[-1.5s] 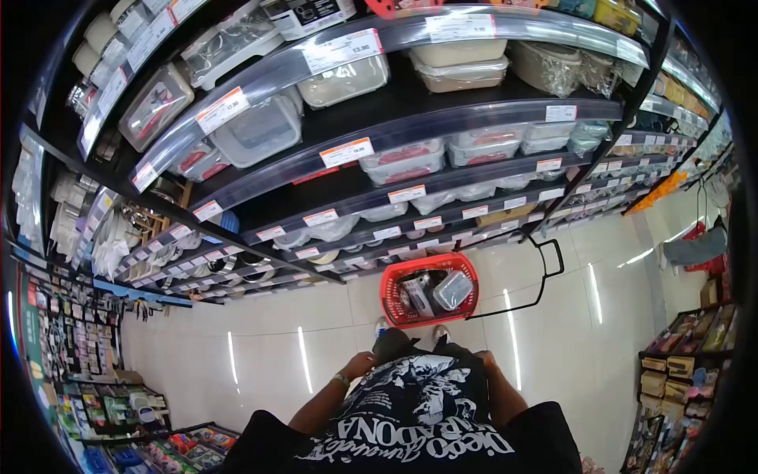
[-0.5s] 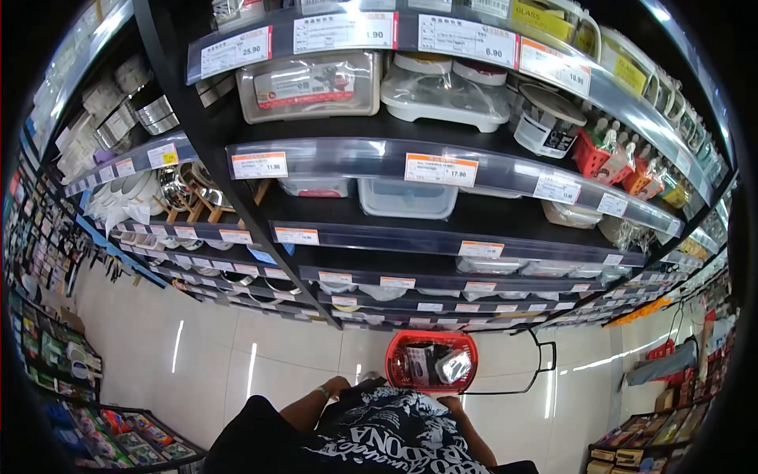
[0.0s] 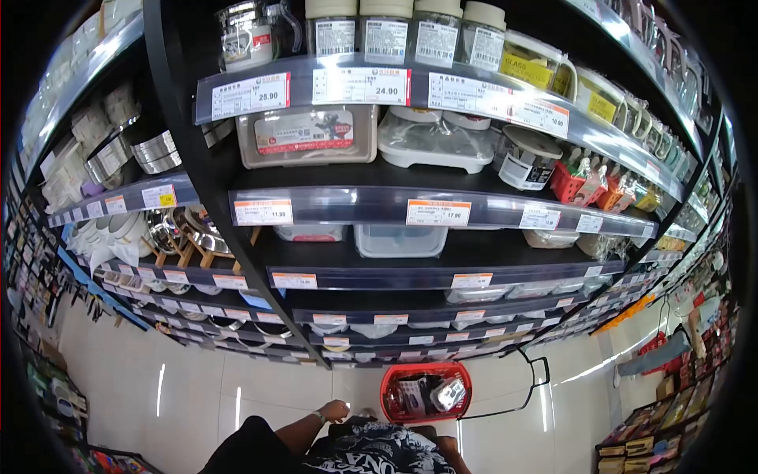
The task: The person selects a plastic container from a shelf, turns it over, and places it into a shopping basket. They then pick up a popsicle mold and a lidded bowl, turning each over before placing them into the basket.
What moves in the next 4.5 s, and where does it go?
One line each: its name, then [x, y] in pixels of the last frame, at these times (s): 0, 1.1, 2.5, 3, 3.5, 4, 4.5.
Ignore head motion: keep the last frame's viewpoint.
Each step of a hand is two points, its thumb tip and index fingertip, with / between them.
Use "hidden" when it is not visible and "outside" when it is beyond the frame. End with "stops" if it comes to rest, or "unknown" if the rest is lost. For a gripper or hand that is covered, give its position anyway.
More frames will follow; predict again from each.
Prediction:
beige rectangular container with clear labeled lid: [307, 135] [318, 140] [304, 139] [311, 142] [334, 162] [413, 376] [487, 392]
left hand: [347, 414]/[347, 414] [304, 136]/[286, 104] [254, 140]/[233, 117] [257, 141]/[236, 120] [242, 144]/[237, 121] [337, 365]/[347, 348] [472, 351]/[469, 354]
right hand: [430, 447]/[431, 442] [358, 140]/[368, 118] [324, 168]/[330, 131] [323, 178]/[330, 120] [377, 229]/[351, 190] [471, 395]/[483, 360] [552, 390]/[530, 370]

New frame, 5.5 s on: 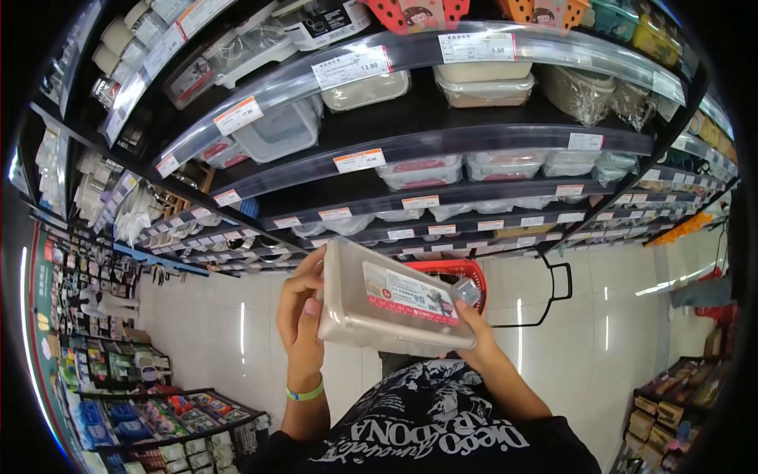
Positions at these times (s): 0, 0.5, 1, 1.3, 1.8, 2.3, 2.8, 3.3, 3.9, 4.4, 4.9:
beige rectangular container with clear labeled lid: [394, 301] [372, 309] [340, 309] [344, 322] [353, 336] [388, 338] [363, 334] [368, 317] [434, 331] [418, 322] [395, 339]
left hand: [310, 295]/[323, 287] [314, 280]/[334, 270] [273, 292]/[289, 279] [279, 311]/[293, 281] [291, 325]/[308, 298] [338, 321]/[359, 299] [303, 319]/[319, 295] [326, 348]/[301, 275] [398, 386]/[387, 301] [384, 356]/[380, 295] [376, 361]/[383, 314]
right hand: [462, 301]/[432, 303] [419, 306]/[388, 307] [394, 300]/[363, 309] [397, 311]/[367, 312] [406, 327]/[371, 320] [437, 330]/[400, 331] [415, 324]/[381, 329] [417, 322]/[379, 328] [411, 344]/[389, 343] [415, 349]/[387, 344] [412, 376]/[391, 344]

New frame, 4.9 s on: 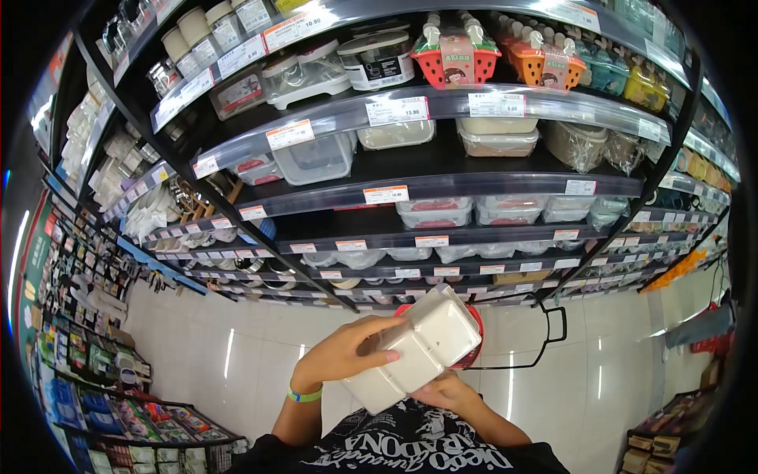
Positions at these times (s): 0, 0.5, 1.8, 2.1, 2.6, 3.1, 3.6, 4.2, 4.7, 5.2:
beige rectangular container with clear labeled lid: [411, 348] [426, 348] [437, 344] [437, 342] [447, 343] [434, 339] [436, 348] [455, 370] [451, 374] [455, 387]
left hand: [398, 360]/[405, 319] [398, 366]/[413, 327] [410, 373]/[417, 320] [406, 371]/[418, 318] [421, 370]/[433, 329] [405, 372]/[417, 329] [403, 386]/[420, 332] [421, 402]/[444, 355] [422, 393]/[441, 361] [421, 389]/[441, 380]
right hand: [422, 388]/[402, 359] [427, 386]/[411, 350] [440, 344]/[418, 339] [440, 339]/[413, 334] [457, 337]/[428, 332] [447, 331]/[414, 332] [431, 346]/[411, 346] [450, 356]/[431, 351] unknown

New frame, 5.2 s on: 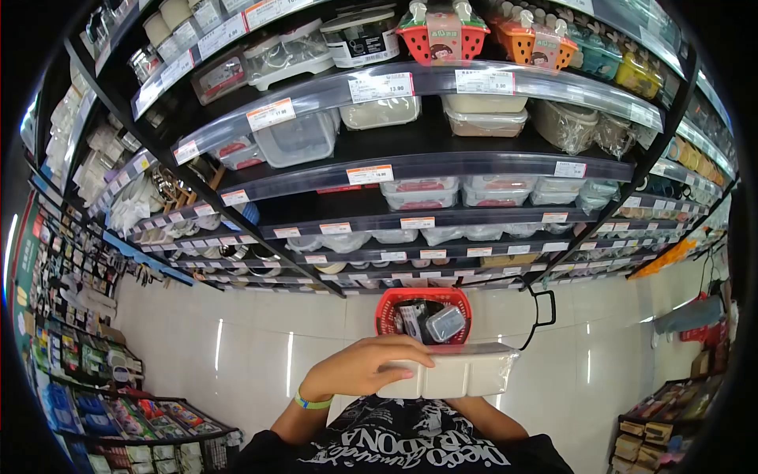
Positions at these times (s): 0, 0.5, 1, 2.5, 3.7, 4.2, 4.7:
beige rectangular container with clear labeled lid: [445, 372] [442, 368] [457, 365] [453, 350] [447, 353] [444, 344] [443, 355]
left hand: [410, 375]/[431, 365] [412, 372]/[432, 362] [421, 368]/[444, 356] [413, 348]/[433, 331] [406, 368]/[427, 357] [404, 356]/[420, 341] [399, 369]/[415, 355]

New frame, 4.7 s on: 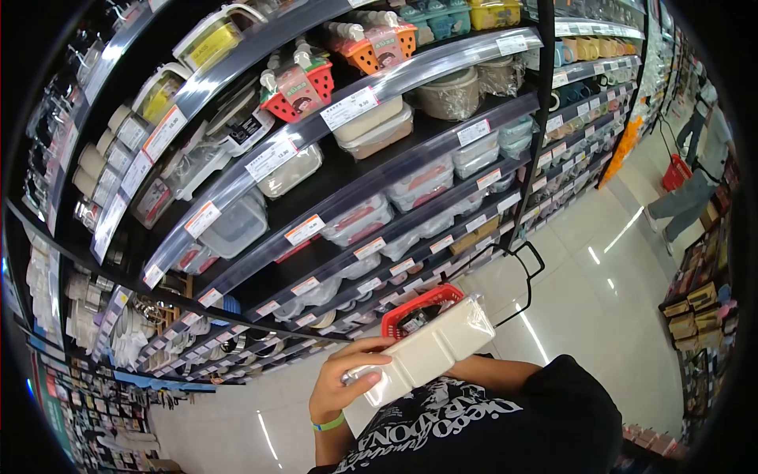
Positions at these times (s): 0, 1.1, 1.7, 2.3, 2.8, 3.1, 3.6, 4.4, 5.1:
beige rectangular container with clear labeled lid: [424, 351] [412, 345] [408, 350] [398, 344] [397, 338] [388, 333] [393, 342] [380, 367] [379, 344]
left hand: [380, 378]/[389, 361] [371, 365]/[374, 341] [352, 358]/[358, 342] [343, 337]/[346, 315] [346, 353]/[342, 327] [352, 359]/[353, 334] [369, 377]/[357, 339] [353, 373]/[357, 349] [334, 362]/[323, 335]
right hand: [403, 326]/[382, 332] [420, 327]/[396, 334] [411, 324]/[386, 336] [413, 320]/[389, 331] [416, 319]/[390, 327] [409, 335]/[394, 325] [404, 359]/[394, 337] [416, 342]/[403, 332] [420, 319]/[400, 324]

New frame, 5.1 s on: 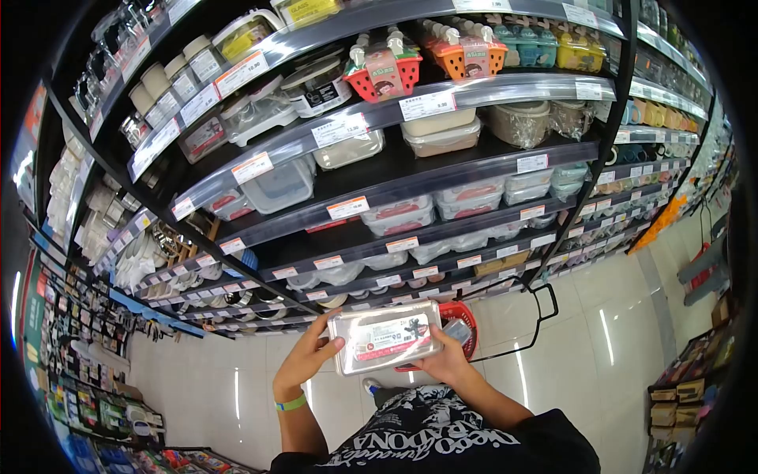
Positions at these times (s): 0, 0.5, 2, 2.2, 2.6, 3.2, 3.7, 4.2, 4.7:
beige rectangular container with clear labeled lid: [386, 338] [403, 326] [413, 379] [426, 368] [416, 350] stops
left hand: [343, 341]/[340, 313] [359, 318]/[362, 297] [372, 400]/[372, 401] [363, 402]/[364, 402] [331, 410]/[333, 410] [363, 393]/[364, 394] [407, 382]/[410, 382] [399, 387]/[401, 388] [388, 399]/[390, 398]
right hand: [435, 325]/[413, 324] [455, 320]/[433, 317] [429, 367]/[436, 369] [432, 365]/[439, 367] [416, 350]/[434, 343] [453, 389]/[458, 392] [487, 380]/[484, 382] [482, 396]/[485, 398] [465, 378]/[464, 375]

